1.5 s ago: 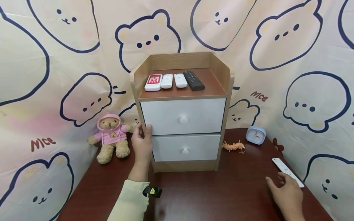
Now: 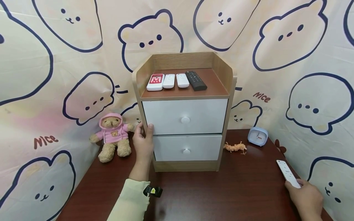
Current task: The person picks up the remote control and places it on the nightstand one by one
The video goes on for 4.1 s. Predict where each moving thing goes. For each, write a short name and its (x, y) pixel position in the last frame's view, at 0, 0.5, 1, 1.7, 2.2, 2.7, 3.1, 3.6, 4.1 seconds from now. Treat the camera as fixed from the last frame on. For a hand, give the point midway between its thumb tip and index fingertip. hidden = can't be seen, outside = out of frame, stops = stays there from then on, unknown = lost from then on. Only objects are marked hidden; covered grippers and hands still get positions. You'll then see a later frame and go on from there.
long white remote control: (288, 174) (268, 154) (261, 120) (216, 74) (212, 78) (213, 79) (211, 82) stops
right hand: (290, 185) (272, 165) (262, 134) (215, 83) (210, 85) (211, 87) (210, 89) stops

